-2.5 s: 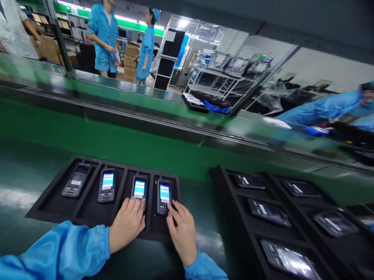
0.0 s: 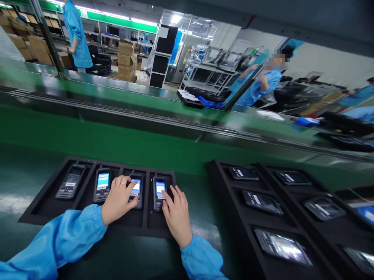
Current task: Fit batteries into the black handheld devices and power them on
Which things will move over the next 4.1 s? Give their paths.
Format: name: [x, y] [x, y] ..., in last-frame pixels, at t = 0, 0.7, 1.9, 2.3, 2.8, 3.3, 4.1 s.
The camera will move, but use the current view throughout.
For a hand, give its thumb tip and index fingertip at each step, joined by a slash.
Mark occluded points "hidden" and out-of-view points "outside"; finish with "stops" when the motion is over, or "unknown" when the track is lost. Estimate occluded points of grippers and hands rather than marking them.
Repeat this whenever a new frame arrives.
left hand: [135, 193]/[137, 184] [112, 184]/[114, 175] [71, 199]/[76, 187] [70, 199]/[75, 187] [70, 198]/[76, 187] [70, 199]/[76, 188] [82, 182]/[79, 167]
right hand: [167, 201]/[163, 190] [167, 201]/[167, 187] [109, 201]/[108, 189] [109, 200]/[108, 190] [109, 199]/[107, 190] [109, 200]/[107, 190] [108, 184]/[109, 173]

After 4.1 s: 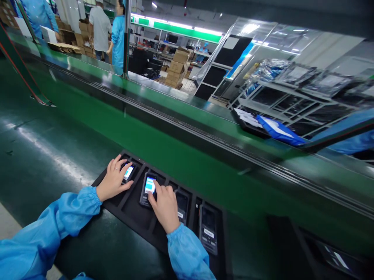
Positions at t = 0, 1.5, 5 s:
left hand: [130, 179]/[131, 164] [125, 176]/[127, 173] unknown
right hand: [153, 191]/[155, 180] [154, 195]/[152, 187] [328, 266]/[349, 268]

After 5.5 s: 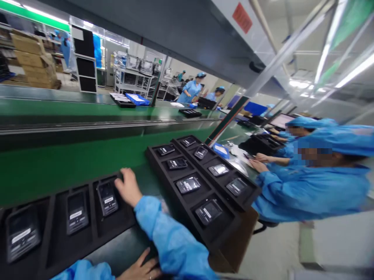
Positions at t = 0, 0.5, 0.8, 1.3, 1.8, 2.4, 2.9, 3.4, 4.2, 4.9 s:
black handheld device: [22, 232] [22, 232] [22, 232] [22, 232] [22, 232] [22, 232] [22, 232] [22, 232] [22, 232] [39, 223]
left hand: outside/[168, 273] [90, 241]/[98, 227] outside outside outside/[6, 211] outside outside outside [3, 231]/outside [45, 206]/[41, 196]
right hand: [120, 180]/[124, 169] [102, 203]/[107, 183] [95, 213]/[102, 196] [90, 243]/[90, 242] outside outside/[11, 253] outside/[25, 250] outside/[36, 239] [61, 217]/[67, 198] [58, 226]/[59, 199]

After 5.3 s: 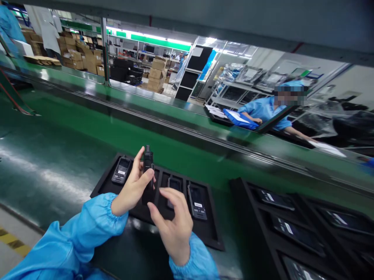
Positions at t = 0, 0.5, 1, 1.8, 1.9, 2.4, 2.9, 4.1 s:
black handheld device: [148, 173] [154, 187] [152, 188] [158, 193] [159, 193] [159, 193] [151, 175] hidden
black handheld device: [175, 187] [175, 187] [175, 187] [175, 187] [175, 187] [175, 187] [174, 195] [153, 185]
left hand: [154, 167]/[144, 150] [155, 182]/[148, 156] [151, 182]/[143, 153] [160, 208]/[155, 158] [160, 209]/[156, 159] [159, 208]/[156, 156] [151, 186]/[151, 162] [145, 166]/[147, 157]
right hand: [151, 202]/[157, 189] [160, 215]/[154, 205] [154, 215]/[160, 180] [156, 212]/[169, 176] [157, 214]/[171, 176] [158, 220]/[168, 178] [171, 186]/[179, 182] [152, 211]/[169, 185]

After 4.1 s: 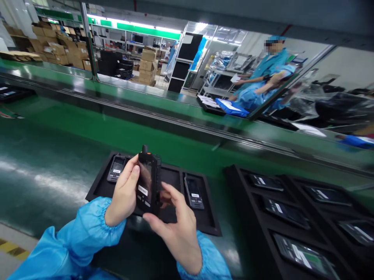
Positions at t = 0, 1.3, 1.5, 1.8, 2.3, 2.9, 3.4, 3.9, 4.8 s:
black handheld device: [148, 183] [147, 185] [147, 186] [147, 185] [151, 186] [157, 187] [162, 186] [175, 187] [175, 187]
black handheld device: [194, 192] [194, 192] [194, 192] [194, 192] [194, 192] [194, 192] [194, 192] [194, 189] [159, 184]
left hand: [138, 164]/[141, 155] [154, 182]/[136, 148] [152, 188]/[137, 148] [151, 197]/[138, 149] [155, 203]/[142, 150] [156, 194]/[145, 148] [157, 178]/[154, 154] [140, 161]/[142, 147] [157, 178]/[157, 165]
right hand: [148, 210]/[164, 181] [153, 211]/[153, 174] [153, 210]/[154, 175] [149, 209]/[154, 174] [153, 206]/[158, 175] [158, 208]/[160, 174] [162, 182]/[158, 171] [186, 188]/[191, 181] [153, 194]/[180, 170]

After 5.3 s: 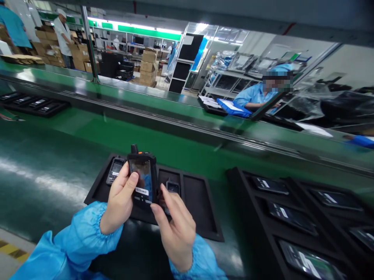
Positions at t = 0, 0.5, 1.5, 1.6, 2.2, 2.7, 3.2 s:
black handheld device: [143, 179] [142, 185] [146, 184] [148, 185] [153, 189] [154, 193] [156, 191]
left hand: [137, 171]/[139, 159] [151, 188]/[142, 165] [151, 198]/[140, 152] [152, 201]/[142, 153] [150, 200]/[145, 153] [150, 197]/[145, 153] [155, 192]/[144, 154]
right hand: [155, 205]/[163, 185] [144, 219]/[154, 193] [148, 206]/[153, 175] [147, 207]/[154, 175] [149, 211]/[153, 176] [156, 215]/[152, 177] [158, 200]/[148, 179]

